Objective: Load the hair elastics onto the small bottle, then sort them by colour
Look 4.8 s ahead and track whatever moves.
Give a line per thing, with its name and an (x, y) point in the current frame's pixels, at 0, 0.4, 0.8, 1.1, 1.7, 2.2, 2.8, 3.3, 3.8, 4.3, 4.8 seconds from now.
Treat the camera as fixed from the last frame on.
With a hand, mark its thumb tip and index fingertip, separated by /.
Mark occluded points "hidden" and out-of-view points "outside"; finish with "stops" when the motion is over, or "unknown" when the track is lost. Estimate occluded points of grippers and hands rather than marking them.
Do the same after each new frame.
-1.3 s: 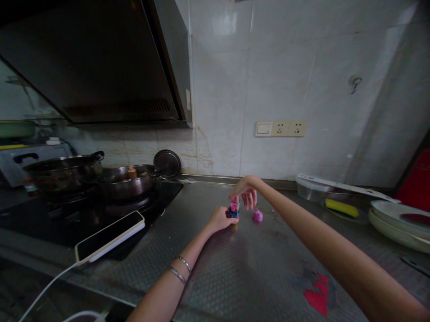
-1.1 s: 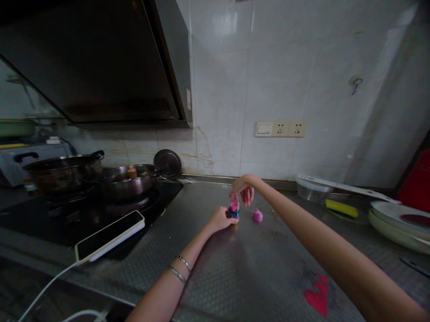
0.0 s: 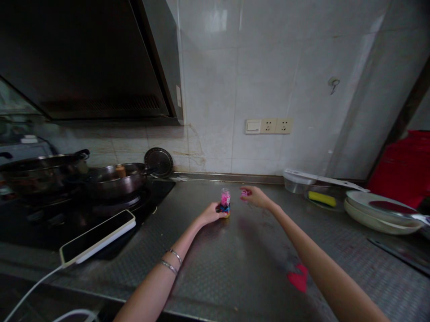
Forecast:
small clear bottle of coloured hair elastics: (225, 205) (226, 205) (226, 205) (226, 205) (226, 205) (226, 206) (226, 206) (226, 206) (226, 205) (226, 202) (290, 202)
pink bottle cap: (245, 193) (227, 181) (226, 188) (227, 189) (227, 191) (226, 191) (226, 192) (226, 191) (225, 190) (226, 191) (294, 191)
right hand: (242, 196)/(239, 189) (225, 186)/(221, 180) (226, 194)/(218, 186) (222, 183)/(224, 176) (242, 178)/(233, 178) (242, 176)/(234, 177) (241, 178)/(232, 180) (230, 191)/(227, 181) (223, 195)/(226, 184) (221, 202)/(225, 196) (284, 199)/(290, 202)

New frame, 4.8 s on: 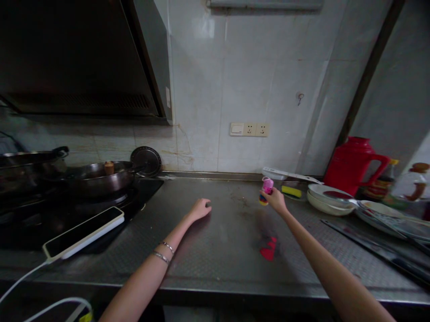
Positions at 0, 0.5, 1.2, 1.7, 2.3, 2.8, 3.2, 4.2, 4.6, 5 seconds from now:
small clear bottle of coloured hair elastics: (265, 194) (283, 202) (285, 202) (285, 202) (285, 202) (285, 202) (285, 202) (285, 200) (278, 190) (221, 178)
pink bottle cap: (268, 184) (287, 190) (288, 190) (288, 190) (288, 190) (288, 190) (288, 190) (287, 190) (284, 181) (223, 168)
left hand: (210, 207)/(212, 202) (207, 206)/(211, 205) (206, 206)/(209, 201) (207, 206)/(209, 203) (208, 205)/(210, 204) (209, 204)/(210, 205) (210, 205)/(211, 206) (210, 204)/(211, 205) (210, 205)/(210, 206) (199, 202)/(203, 196)
right hand: (260, 192)/(265, 194) (280, 199)/(285, 200) (247, 193)/(247, 193) (223, 208)/(224, 211) (223, 211)/(225, 214) (224, 210)/(226, 213) (261, 181)/(265, 177) (278, 203)/(289, 202) (270, 193)/(279, 193) (217, 183)/(221, 181)

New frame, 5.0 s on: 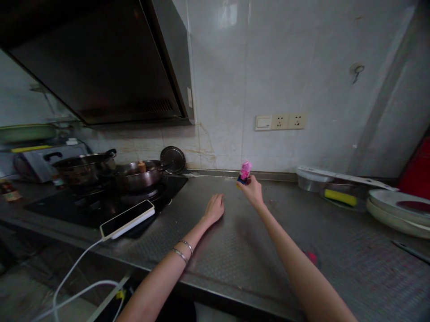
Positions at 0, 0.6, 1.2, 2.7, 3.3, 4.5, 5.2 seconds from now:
small clear bottle of coloured hair elastics: (244, 178) (213, 191) stops
pink bottle cap: (246, 167) (213, 180) stops
left hand: (221, 201)/(225, 196) (213, 183)/(215, 179) (212, 182)/(213, 178) (209, 178)/(205, 173) (202, 175)/(204, 173) stops
right hand: (239, 183)/(245, 180) (209, 196)/(213, 192) stops

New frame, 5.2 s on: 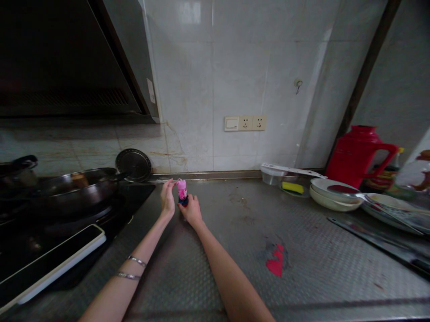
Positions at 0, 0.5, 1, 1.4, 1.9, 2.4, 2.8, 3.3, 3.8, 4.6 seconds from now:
pink bottle cap: (182, 185) (182, 185) (182, 184) (182, 184) (182, 184) (182, 184) (180, 179) (173, 190) (174, 194) (175, 199)
left hand: (170, 184)/(172, 180) (168, 184)/(171, 180) (168, 184)/(171, 180) (171, 183)/(171, 178) (172, 184)/(173, 179) (187, 187)/(179, 178) (183, 179)/(180, 175) (176, 190)/(176, 191) unknown

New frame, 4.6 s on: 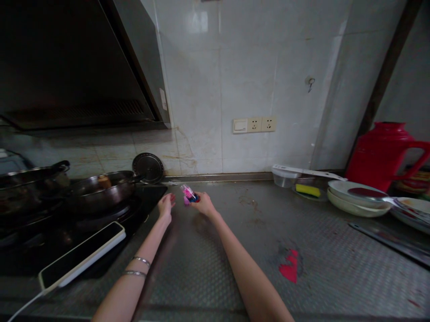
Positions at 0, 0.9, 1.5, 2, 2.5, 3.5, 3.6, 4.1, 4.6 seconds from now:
small clear bottle of coloured hair elastics: (191, 195) (196, 189) (195, 186) (193, 186) (200, 183) (194, 185) (194, 185) (194, 185) (196, 181)
bunch of pink hair elastics: hidden (194, 197) (191, 192) (189, 192) (195, 191) (190, 194) (190, 194) (195, 213) (195, 213)
left hand: (171, 195)/(174, 194) (184, 201)/(186, 201) (188, 203)/(189, 200) (189, 204)/(191, 200) (189, 201)/(190, 202) (188, 201)/(192, 198) (186, 199)/(191, 197) (189, 202)/(191, 200) (185, 200)/(186, 195)
right hand: (190, 203)/(192, 196) (193, 186)/(198, 178) (196, 183)/(199, 178) (194, 182)/(194, 178) (200, 179)/(201, 176) (195, 181)/(195, 177) (194, 182)/(195, 178) (192, 183)/(195, 173) (197, 177)/(198, 173)

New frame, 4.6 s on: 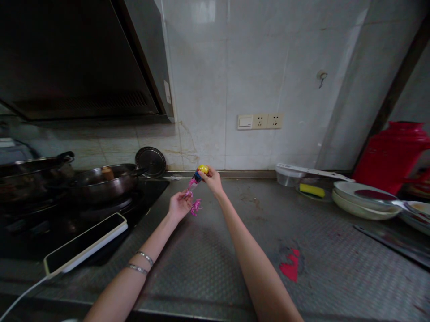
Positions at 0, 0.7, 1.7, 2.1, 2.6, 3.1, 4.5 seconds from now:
left hand: (186, 195)/(188, 190) (193, 198)/(195, 194) (192, 198)/(194, 191) (187, 199)/(187, 191) (196, 204)/(197, 189) (196, 198)/(198, 191) (197, 195)/(197, 199)
right hand: (199, 172)/(200, 167) (198, 175)/(197, 173) (195, 177)/(196, 171) (195, 178)/(196, 174) (198, 178)/(197, 176) (204, 175)/(203, 174) (204, 177)/(201, 174)

